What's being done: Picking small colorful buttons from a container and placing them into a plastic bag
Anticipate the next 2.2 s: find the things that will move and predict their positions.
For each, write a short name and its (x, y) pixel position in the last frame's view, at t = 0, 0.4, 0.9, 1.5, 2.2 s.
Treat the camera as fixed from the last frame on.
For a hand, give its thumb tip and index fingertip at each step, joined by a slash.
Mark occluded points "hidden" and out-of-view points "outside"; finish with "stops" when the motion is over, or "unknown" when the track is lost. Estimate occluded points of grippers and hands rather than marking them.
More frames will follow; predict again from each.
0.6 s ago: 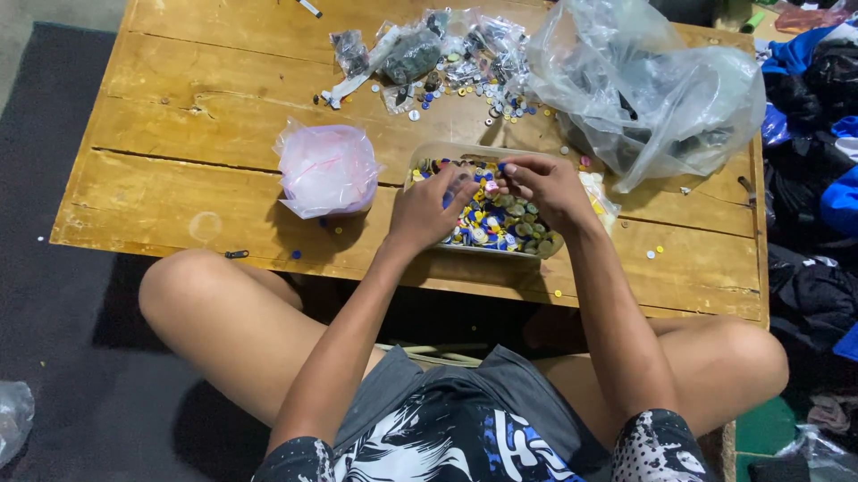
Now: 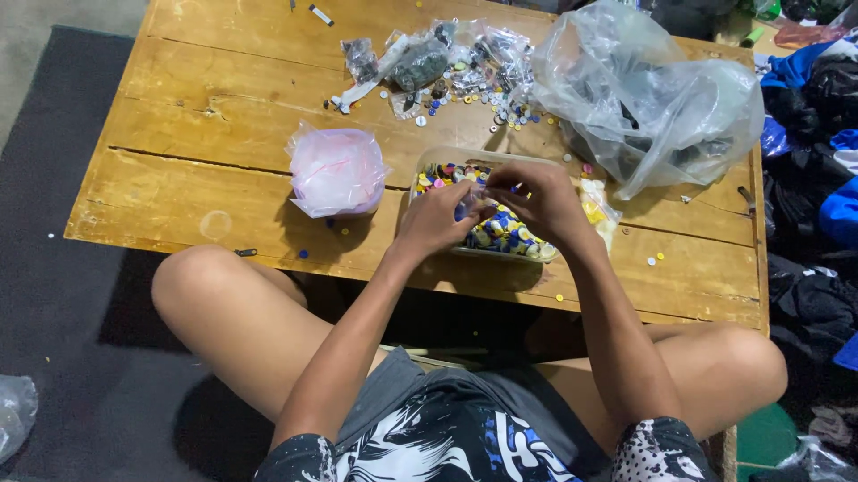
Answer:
small clear plastic bag of blue buttons: (468, 206) (466, 205) (450, 193) (446, 189) (457, 197)
left hand: (478, 218)/(474, 201) (490, 215)/(478, 198) (474, 182)/(466, 179) (471, 178)/(460, 175) (480, 193)/(469, 186)
right hand: (488, 194)/(483, 182) (495, 186)/(491, 178) (496, 180)/(495, 175) (485, 203)/(480, 191) (513, 188)/(508, 174)

